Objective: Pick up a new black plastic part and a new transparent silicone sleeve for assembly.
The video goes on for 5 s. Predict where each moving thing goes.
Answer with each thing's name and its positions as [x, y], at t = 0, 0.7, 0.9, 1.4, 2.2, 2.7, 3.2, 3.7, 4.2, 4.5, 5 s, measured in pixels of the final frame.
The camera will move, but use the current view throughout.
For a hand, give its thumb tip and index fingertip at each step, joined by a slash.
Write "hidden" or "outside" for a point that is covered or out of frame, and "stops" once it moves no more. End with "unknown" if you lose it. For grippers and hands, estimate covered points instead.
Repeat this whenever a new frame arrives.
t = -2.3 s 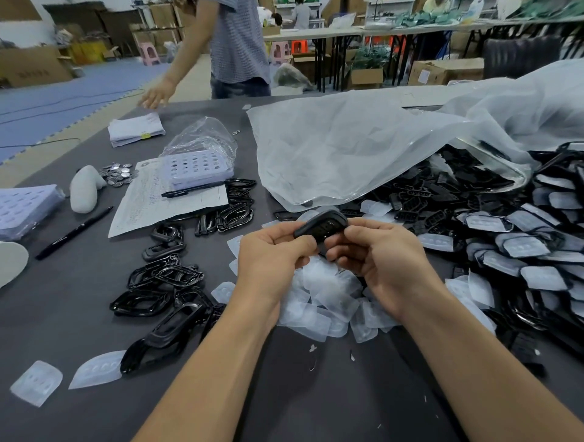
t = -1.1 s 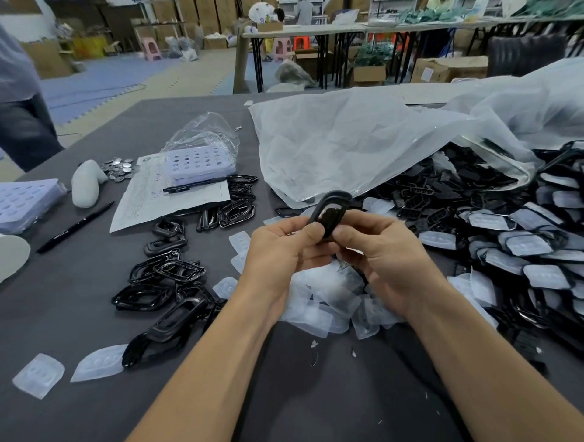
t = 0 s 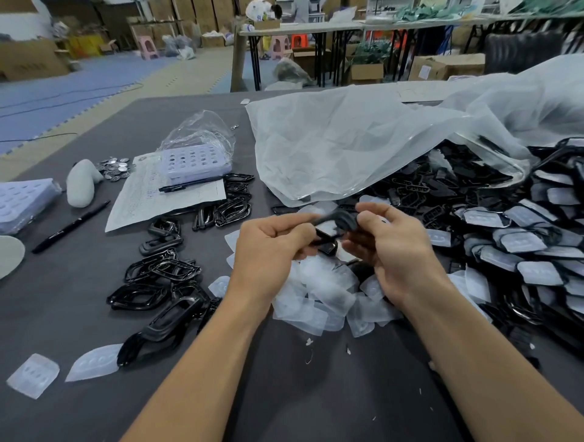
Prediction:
black plastic key fob frame: [334, 223] [329, 250] [322, 249] [327, 231] [318, 242] [318, 232] [317, 225] [316, 220] [290, 228] [275, 230] [297, 240]
small black button insert: [328, 228] [317, 263] [308, 274] [308, 272] [312, 232] [316, 230] [315, 224] [314, 219] [291, 229] [277, 231] [298, 241]
left hand: [312, 230]/[324, 217] [314, 242]/[312, 223] [313, 236]/[308, 215] [297, 280]/[313, 267] [310, 245]/[312, 224] [309, 231]/[304, 210] [315, 240]/[310, 218] [311, 232]/[309, 221] [294, 231]/[298, 232] [271, 231]/[276, 228] [289, 238]/[302, 224]
right hand: [358, 217]/[356, 211] [322, 240]/[307, 244] [320, 259]/[305, 242] [330, 235]/[333, 222] [321, 241]/[318, 232] [317, 231]/[321, 232] [323, 241]/[320, 235] [320, 233]/[324, 231] [301, 250]/[300, 241] [330, 252]/[324, 263] [323, 272]/[327, 277]

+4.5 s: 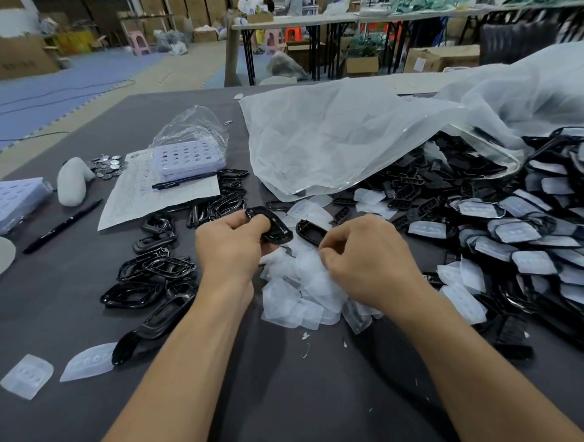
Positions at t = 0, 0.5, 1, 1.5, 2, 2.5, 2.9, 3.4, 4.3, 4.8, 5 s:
black plastic key fob frame: [270, 225] [292, 235] [290, 229] [302, 238] [307, 240] [304, 237] [305, 241] [314, 252] [312, 246] [320, 246] [322, 247]
small black button insert: [272, 226] [293, 236] [291, 230] [303, 240] [306, 241] [303, 238] [304, 241] hidden hidden hidden hidden
translucent silicone sleeve: hidden hidden [325, 274] [337, 227] [317, 225] [325, 231] [326, 238] [320, 253] [318, 248] [321, 247] [323, 247]
left hand: [266, 227]/[271, 224] [284, 233]/[297, 219] [283, 227]/[284, 216] [297, 230]/[299, 220] [304, 231]/[306, 219] [299, 229]/[304, 219] [301, 232]/[307, 219] [313, 243]/[328, 232] [306, 235]/[323, 227] stops
right hand: [326, 246]/[320, 257] [320, 267]/[324, 272] [326, 262]/[320, 272] [334, 220]/[335, 229] [325, 229]/[317, 217] [321, 232]/[314, 234] [341, 227]/[326, 204] [321, 238]/[319, 198] [323, 228]/[325, 237] [322, 225]/[325, 236] [324, 220]/[332, 234]

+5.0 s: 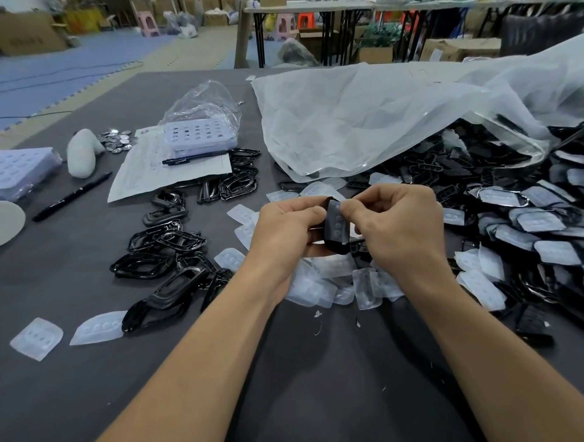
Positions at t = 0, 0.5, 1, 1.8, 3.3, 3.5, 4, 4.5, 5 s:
black plastic key fob frame: [337, 226] [340, 224] [335, 222] [324, 215] [341, 212] [337, 216] [333, 216] [338, 219] [346, 215]
translucent silicone sleeve: [338, 226] [341, 224] [336, 221] [325, 215] [342, 212] [338, 216] [334, 216] [338, 219] [346, 215]
left hand: [319, 215]/[334, 205] [322, 212]/[338, 204] [331, 223]/[337, 205] [315, 202]/[320, 199] [328, 203]/[334, 204] [325, 205]/[332, 207] [321, 207]/[331, 207] [322, 223]/[334, 215] [312, 236]/[337, 219]
right hand: [340, 198]/[348, 213] [337, 199]/[347, 212] [350, 190]/[347, 208] [333, 222]/[334, 215] [354, 197]/[334, 202] [351, 204]/[329, 204] [346, 222]/[326, 203] [349, 225]/[331, 209] [345, 228]/[335, 196]

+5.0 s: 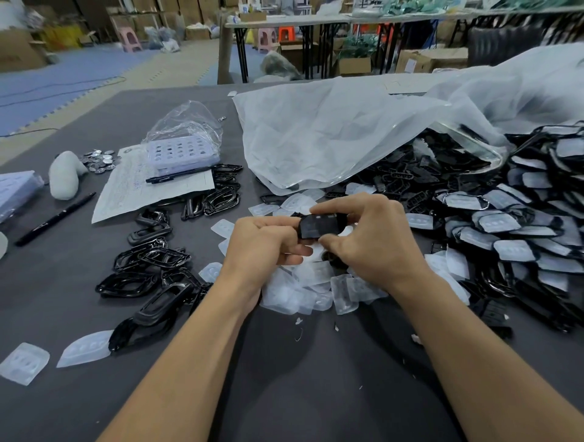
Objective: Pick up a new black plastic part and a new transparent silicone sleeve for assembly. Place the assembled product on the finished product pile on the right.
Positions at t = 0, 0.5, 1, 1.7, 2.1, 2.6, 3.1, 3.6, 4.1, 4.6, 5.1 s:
black plastic key fob frame: [322, 226] [316, 228] [370, 229] hidden hidden hidden hidden hidden hidden hidden hidden
translucent silicone sleeve: [322, 226] [316, 229] [370, 230] hidden hidden hidden hidden hidden hidden hidden hidden
black plastic key fob frame: hidden hidden hidden hidden hidden hidden hidden [237, 214] [298, 216] [310, 212] [318, 220]
small black button insert: hidden hidden hidden hidden hidden [337, 262] [324, 245] [307, 232] [322, 216] [319, 220] [348, 205]
left hand: [292, 247]/[314, 230] [296, 242]/[310, 242] [349, 224]/[368, 226] [309, 233]/[329, 211] [308, 238]/[316, 208] [290, 214]/[301, 202] [173, 250]/[200, 232] [244, 229]/[249, 214] [295, 228]/[292, 217] [302, 232]/[299, 218] [294, 237]/[301, 217]
right hand: [322, 238]/[311, 209] [317, 240]/[305, 211] [367, 243]/[356, 217] [410, 227]/[387, 212] [349, 232]/[332, 223] [337, 249]/[330, 253] [329, 249]/[324, 237] [320, 239]/[315, 234] [334, 220]/[329, 210] [329, 220]/[330, 211] [354, 209]/[354, 202]

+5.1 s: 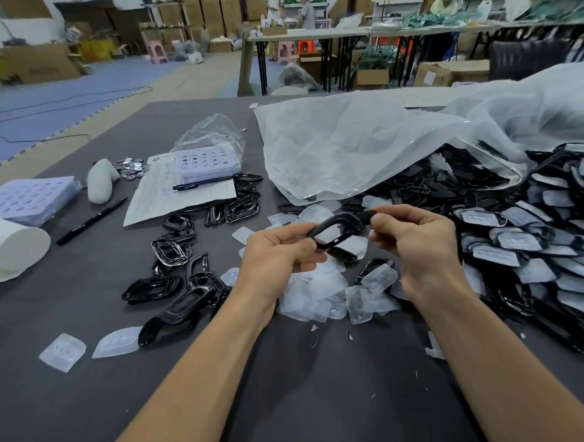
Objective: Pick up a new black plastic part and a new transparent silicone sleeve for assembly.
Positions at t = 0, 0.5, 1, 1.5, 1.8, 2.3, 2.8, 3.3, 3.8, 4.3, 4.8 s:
black plastic key fob frame: [335, 231] [333, 232] [337, 240] [336, 239] [334, 237] [332, 236] [315, 236] [328, 256] [318, 249] [325, 255] [335, 248]
small black button insert: [364, 218] [335, 235] [334, 244] [337, 240] [333, 240] [330, 238] [342, 232] [324, 252] [315, 244] [323, 254] [333, 247]
left hand: [311, 246]/[318, 227] [312, 248]/[318, 232] [317, 250]/[324, 235] [325, 251]/[326, 246] [324, 251]/[327, 248] [312, 238]/[323, 222] [303, 226]/[317, 215] [319, 234]/[327, 229] [305, 227]/[311, 225] [313, 233]/[319, 227] [317, 244]/[317, 239]
right hand: [370, 221]/[370, 215] [346, 233]/[344, 228] [354, 232]/[341, 236] [351, 230]/[337, 241] [352, 226]/[334, 237] [345, 225]/[333, 236] [351, 231]/[349, 223] [335, 241]/[329, 235] [319, 250]/[306, 232] [322, 249]/[309, 245] [330, 247]/[327, 243]

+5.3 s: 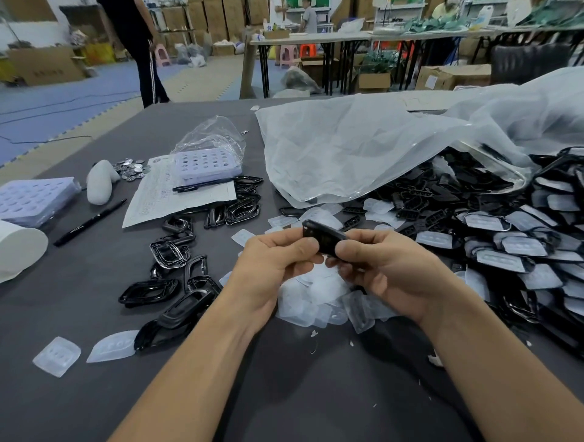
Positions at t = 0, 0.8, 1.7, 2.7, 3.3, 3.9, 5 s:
black plastic key fob frame: [325, 239] [295, 225] [296, 232] [310, 241] [305, 238] [296, 232] [300, 229]
small black button insert: [325, 239] [295, 225] [296, 232] [310, 241] [305, 238] [296, 232] [300, 229]
translucent silicone sleeve: hidden hidden hidden hidden hidden [329, 263] [346, 229]
left hand: [318, 245]/[325, 238] [284, 220]/[294, 218] [287, 222]/[296, 222] [301, 227]/[313, 227] [297, 225]/[310, 230] [286, 223]/[301, 226] [294, 219]/[295, 214]
right hand: [336, 253]/[334, 249] [338, 256]/[324, 251] [340, 257]/[339, 260] [338, 244]/[333, 237] [330, 256]/[333, 243] [327, 255]/[332, 259] [349, 233]/[344, 225]

